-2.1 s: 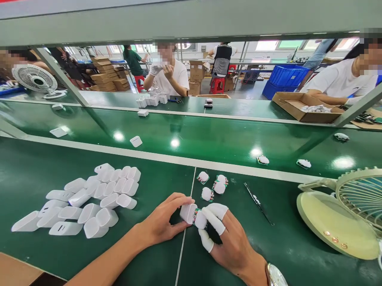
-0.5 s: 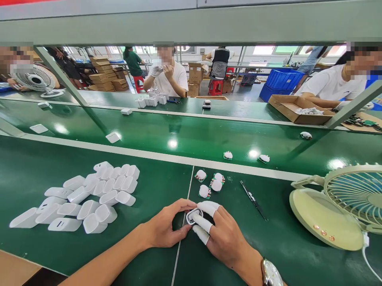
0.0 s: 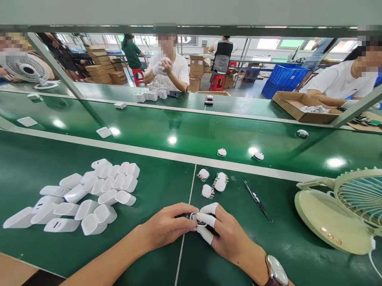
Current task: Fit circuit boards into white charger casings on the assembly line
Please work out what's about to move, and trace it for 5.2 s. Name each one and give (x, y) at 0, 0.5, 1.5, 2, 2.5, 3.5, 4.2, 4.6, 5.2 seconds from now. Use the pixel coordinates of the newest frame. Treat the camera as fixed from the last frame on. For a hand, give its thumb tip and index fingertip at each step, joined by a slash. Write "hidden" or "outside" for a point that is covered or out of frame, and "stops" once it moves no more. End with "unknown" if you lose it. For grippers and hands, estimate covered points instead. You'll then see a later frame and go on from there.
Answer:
white charger casing: (196, 218) (207, 237) (128, 141) stops
white charger casing: hidden hidden hidden hidden hidden (182, 203) (185, 209) (189, 217) (189, 220)
circuit board with white pad: (222, 153) (222, 153) (222, 153) (207, 219) (194, 246) (212, 227) (211, 225) (204, 250) (194, 233)
left hand: (192, 226)/(197, 227) (195, 221)/(193, 224) (194, 149)/(193, 143) (197, 198)/(200, 179) (136, 179)/(132, 183) (186, 212)/(189, 194) (185, 226)/(192, 199) (194, 225)/(199, 206) (190, 222)/(199, 209)
right hand: (202, 224)/(194, 214) (208, 224)/(202, 207) (211, 210)/(207, 209) (222, 216)/(217, 225) (197, 219)/(195, 220) (203, 222)/(199, 216) (210, 220)/(207, 207) (207, 226)/(203, 214) (201, 228)/(200, 207)

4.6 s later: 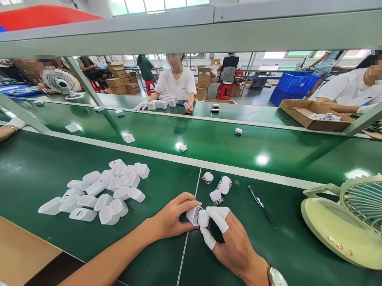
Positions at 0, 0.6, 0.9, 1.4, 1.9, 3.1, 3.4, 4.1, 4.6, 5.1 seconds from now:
white charger casing: (193, 214) (191, 214) (194, 214) (194, 213) (189, 220) (204, 212) (201, 211) (203, 206) (201, 208) (209, 216)
left hand: (198, 223)/(203, 205) (194, 220)/(203, 207) (198, 226)/(206, 208) (197, 225)/(202, 209) (197, 228)/(199, 219) (196, 222)/(201, 212) (195, 223)/(195, 212) (194, 221)/(201, 222) (197, 201)/(197, 203) (197, 201)/(196, 207)
right hand: (210, 223)/(206, 210) (204, 225)/(204, 205) (205, 227)/(200, 215) (208, 224)/(197, 215) (211, 223)/(199, 213) (210, 222)/(200, 211) (209, 221)/(198, 211) (209, 223)/(200, 216) (207, 224)/(208, 201) (208, 223)/(209, 199)

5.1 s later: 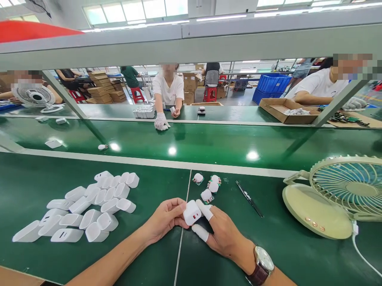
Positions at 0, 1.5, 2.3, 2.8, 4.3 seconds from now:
white charger casing: (192, 213) (88, 144) stops
white charger casing: (126, 206) (141, 203) (190, 201) (187, 200) (190, 209)
circuit board with white pad: (207, 195) (196, 208) (202, 207) (201, 205) (193, 211)
left hand: (187, 202)/(187, 209) (140, 204)/(139, 210) (190, 210)/(193, 200) (189, 211)/(190, 195) (190, 220)/(196, 195)
right hand: (199, 222)/(198, 199) (203, 214)/(191, 205) (212, 215)/(198, 204) (207, 210)/(200, 201) (202, 219)/(199, 200)

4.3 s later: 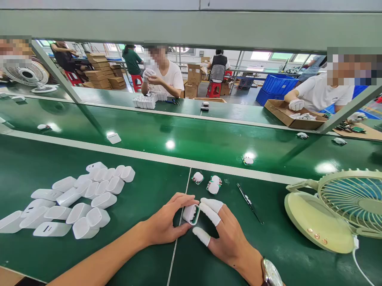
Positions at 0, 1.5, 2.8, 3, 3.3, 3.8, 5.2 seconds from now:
white charger casing: (190, 214) (183, 154) (75, 131) stops
white charger casing: hidden hidden (182, 204) (183, 206) (186, 209) (188, 211) (190, 207)
circuit board with white pad: (213, 188) (212, 193) (201, 207) (201, 208) (201, 209) (201, 209) (202, 213)
left hand: (188, 222)/(196, 197) (175, 156)/(172, 158) (190, 200)/(185, 203) (192, 216)/(193, 194) (192, 212)/(201, 195) (194, 211)/(200, 200) (191, 216)/(194, 197)
right hand: (201, 222)/(199, 204) (220, 199)/(214, 194) (207, 214)/(202, 205) (213, 214)/(201, 202) (207, 213)/(202, 206) (208, 222)/(198, 211) (207, 217)/(204, 201)

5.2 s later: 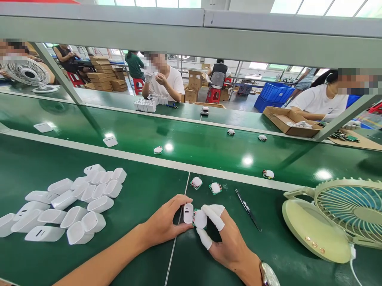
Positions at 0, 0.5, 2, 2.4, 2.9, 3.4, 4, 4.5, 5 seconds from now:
white charger casing: (188, 213) (189, 216) (192, 216) (192, 212) (197, 214) (200, 214) (147, 170) (109, 138) (109, 138)
circuit board with white pad: (200, 219) (199, 220) (194, 219) (195, 218) (197, 219) (193, 205) hidden hidden hidden
circuit board with white pad: (269, 174) (269, 174) (269, 174) (269, 174) (269, 174) (269, 174) (269, 174) (241, 182) (200, 248)
left hand: (189, 222)/(192, 202) (190, 223)/(197, 206) (188, 226)/(196, 212) (189, 223)/(194, 224) (190, 223)/(193, 227) (189, 209)/(189, 207) (186, 152)/(186, 149) (200, 168)/(200, 161) (150, 183)/(151, 178)
right hand: (206, 223)/(203, 207) (205, 224)/(201, 204) (202, 226)/(193, 217) (202, 224)/(191, 211) (203, 225)/(198, 210) (212, 211)/(207, 197) (212, 207)/(211, 194) (216, 207)/(212, 196) (203, 219)/(197, 209)

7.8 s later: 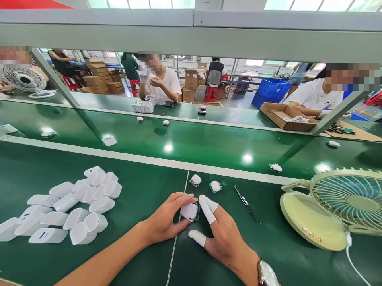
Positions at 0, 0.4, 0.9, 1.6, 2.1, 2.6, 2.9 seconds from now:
white charger casing: (188, 211) (195, 215) (196, 216) (191, 195) (162, 148) stops
circuit board with white pad: (192, 211) (195, 215) (196, 215) (193, 194) hidden hidden hidden
left hand: (187, 217)/(195, 196) (187, 222)/(197, 208) (189, 219)/(194, 220) (188, 198)/(188, 199) (191, 160)/(193, 158) unknown
right hand: (198, 222)/(201, 198) (202, 220)/(192, 211) (200, 221)/(193, 206) (208, 212)/(201, 199) (209, 215)/(198, 205) (204, 220)/(195, 207) (211, 204)/(207, 189)

